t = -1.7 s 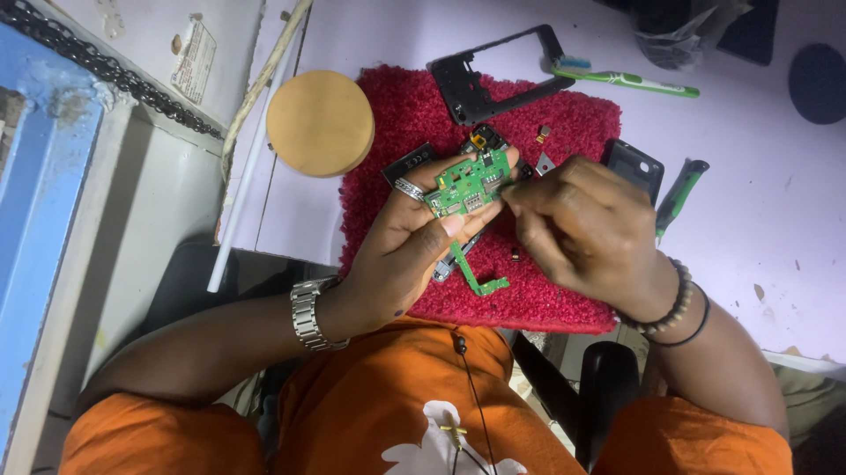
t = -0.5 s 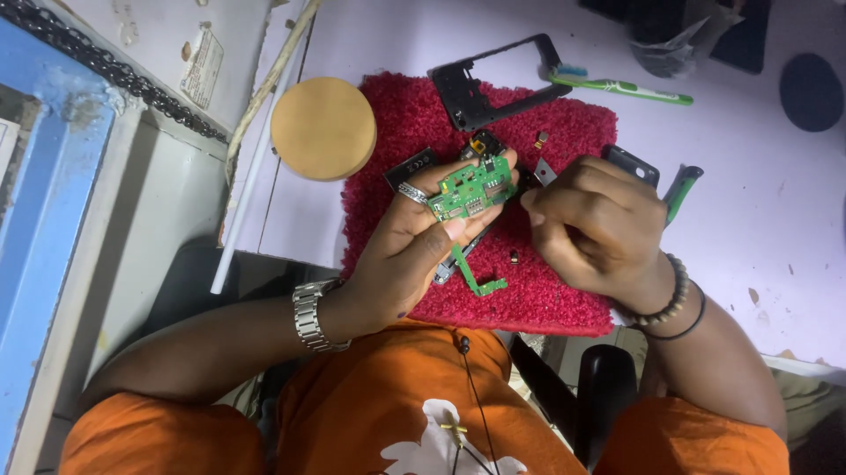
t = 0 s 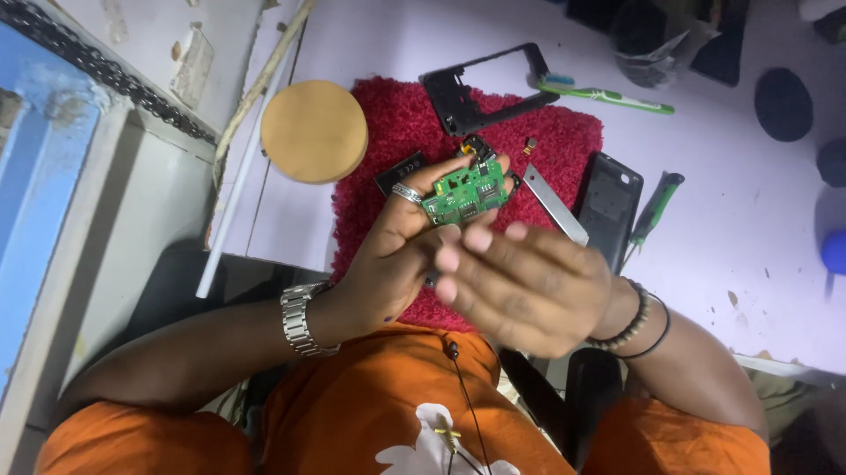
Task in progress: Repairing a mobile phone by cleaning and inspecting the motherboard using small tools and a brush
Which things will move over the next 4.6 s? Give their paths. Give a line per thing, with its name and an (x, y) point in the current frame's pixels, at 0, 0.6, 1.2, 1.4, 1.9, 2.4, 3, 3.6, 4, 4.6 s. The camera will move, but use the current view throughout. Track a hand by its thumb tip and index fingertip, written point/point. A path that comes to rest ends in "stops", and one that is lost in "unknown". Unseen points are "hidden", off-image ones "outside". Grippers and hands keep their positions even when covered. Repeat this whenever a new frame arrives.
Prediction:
thin metal needle: hidden hidden (499, 287) (506, 255) (524, 178) (512, 184) (512, 193) (495, 207) (510, 193) (513, 194)
left hand: (453, 230)/(469, 160) (462, 239)/(481, 170) (465, 233)/(478, 164) (468, 231)/(482, 164) (466, 229)/(481, 164) (429, 220)/(487, 164) (370, 201)/(486, 157) (385, 210)/(488, 158) (427, 226)/(484, 159) (467, 227)/(485, 165)
right hand: (454, 285)/(442, 282) (464, 349)/(435, 333) (487, 308)/(480, 295) (558, 206)/(557, 221) (542, 171)/(551, 172) (527, 189)/(542, 180) (525, 199)/(541, 201) (503, 220)/(506, 210) (534, 199)/(533, 194) (532, 193)/(535, 191)

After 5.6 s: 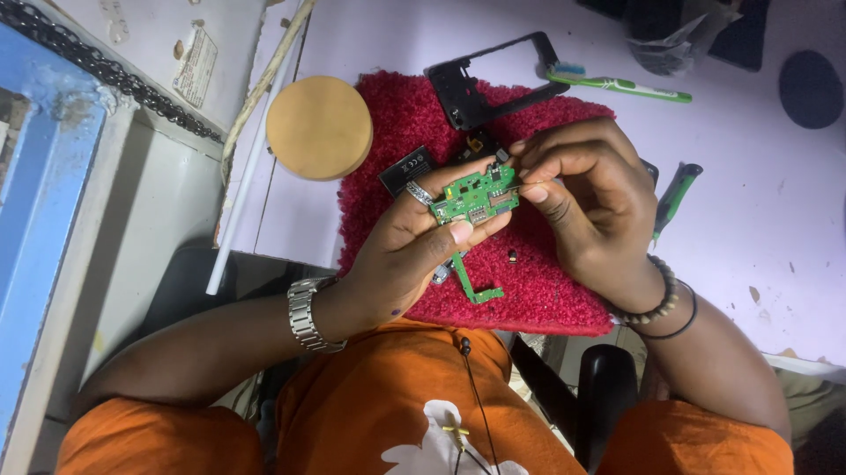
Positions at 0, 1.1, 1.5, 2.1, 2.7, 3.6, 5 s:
green phone motherboard: (476, 197) (472, 192) (468, 186) stops
left hand: (469, 225)/(491, 162) (463, 221)/(477, 150) (461, 215)/(468, 140) (459, 214)/(463, 133) (454, 213)/(466, 141) (456, 215)/(468, 145) (453, 214)/(467, 149)
right hand: (530, 182)/(534, 178) (548, 178)/(545, 171) (525, 188)/(522, 179) (523, 181)/(526, 171) (519, 179)/(521, 171) (515, 185)/(516, 173) (531, 177)/(531, 169)

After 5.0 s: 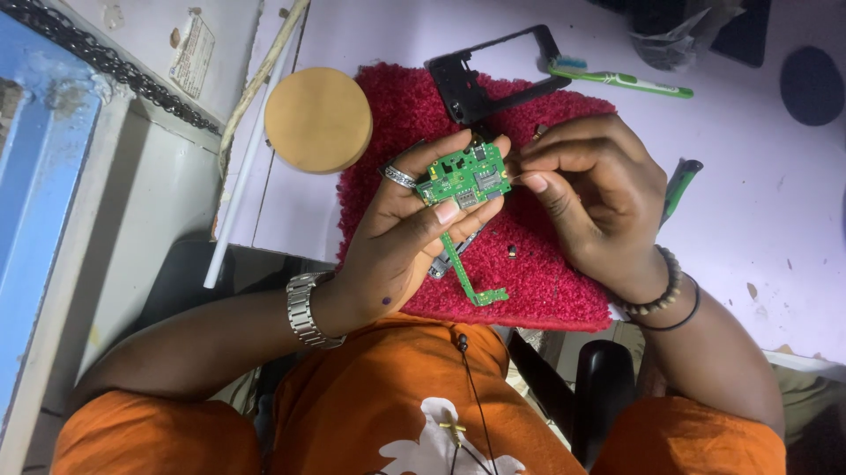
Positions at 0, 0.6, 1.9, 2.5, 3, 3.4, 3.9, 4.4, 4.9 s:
right hand: (532, 171)/(531, 163) (521, 177)/(524, 169) (524, 180)/(522, 172) (526, 180)/(526, 181) stops

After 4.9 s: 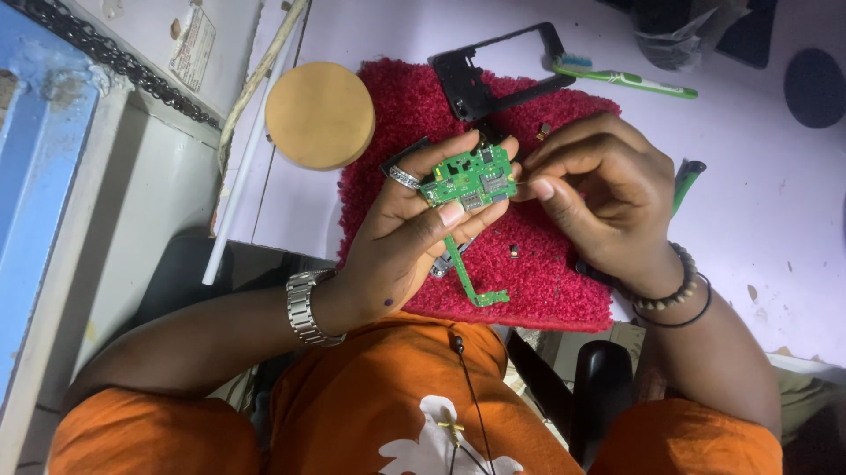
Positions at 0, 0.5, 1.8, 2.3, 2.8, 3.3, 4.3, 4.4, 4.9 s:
thin metal needle: (520, 182) (519, 181) (501, 187) (500, 187) (517, 179) (514, 198) (510, 233) (567, 170) (544, 187)
left hand: (457, 209)/(475, 142) (463, 213)/(483, 149) (466, 206)/(476, 140) (463, 209)/(476, 141) (464, 209)/(479, 142) (459, 213)/(476, 139) (438, 211)/(482, 144) (433, 217)/(480, 138) (357, 210)/(491, 138)
right hand: (533, 176)/(536, 178) (531, 179)/(536, 174) (505, 188)/(528, 192) (502, 192)/(527, 194) (519, 183)/(543, 194) (456, 331)/(445, 307) (592, 199)/(574, 220) (588, 169)/(590, 188) (607, 143)/(598, 146)

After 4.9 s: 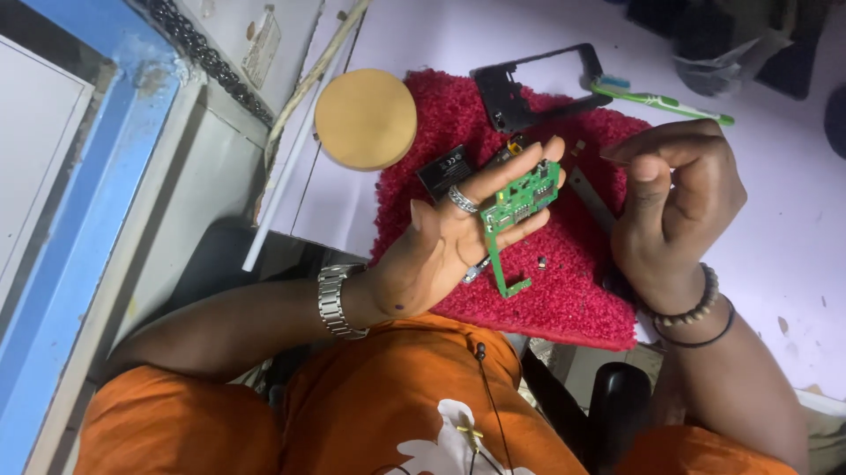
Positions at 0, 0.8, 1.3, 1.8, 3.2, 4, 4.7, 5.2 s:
thin metal needle: (583, 201) (544, 225) (528, 223) (510, 221) (504, 228) (506, 221) (496, 224) (495, 226)
left hand: (414, 209)/(538, 150) (456, 230)/(536, 145) (493, 254)/(535, 158) (485, 253)/(535, 154) (498, 262)/(536, 162) (500, 247)/(534, 158) (502, 250)/(537, 160) (506, 249)/(538, 163)
right hand: (652, 162)/(639, 165) (569, 209)/(578, 210) (560, 218)/(550, 206) (533, 230)/(525, 221) (523, 249)/(517, 229) (527, 234)/(525, 215) (525, 239)/(510, 226) (522, 236)/(512, 228)

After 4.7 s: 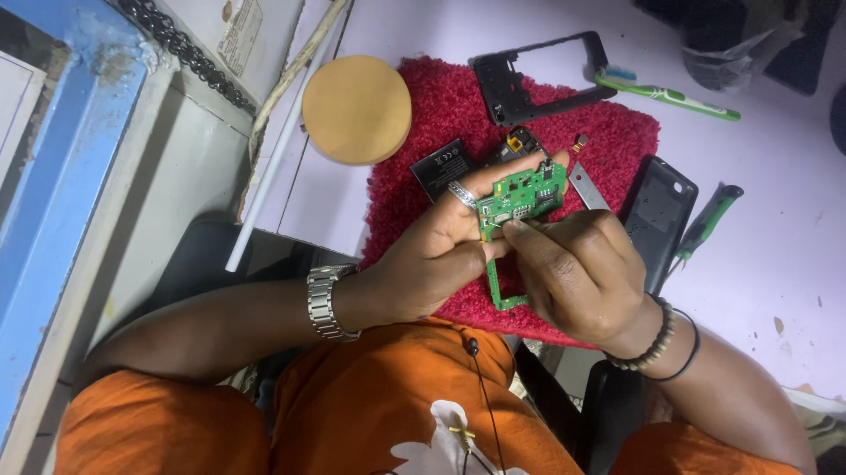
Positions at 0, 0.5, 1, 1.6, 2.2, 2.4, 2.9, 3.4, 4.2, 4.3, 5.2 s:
green phone motherboard: (522, 195) (523, 195) (522, 195) (523, 199) (520, 187) (545, 201) (569, 188) (553, 192) (542, 198) (542, 198) (551, 194)
left hand: (503, 252)/(543, 157) (507, 251)/(543, 161) (499, 255)/(542, 161) (503, 256)/(545, 163) (498, 235)/(510, 173) (509, 231)/(539, 163) (523, 186)/(514, 144) (501, 178)/(496, 204) (503, 199)/(508, 163) (492, 189)/(509, 165) (507, 175)/(511, 182)
right hand: (528, 241)/(512, 228) (525, 238)/(514, 229) (527, 238)/(513, 229) (525, 242)/(520, 232) (612, 195)/(598, 202) (615, 172)/(592, 167) (573, 205)/(573, 212) (553, 211)/(550, 218) (543, 225)/(537, 220) (543, 225)/(537, 220) (554, 216)/(550, 216)

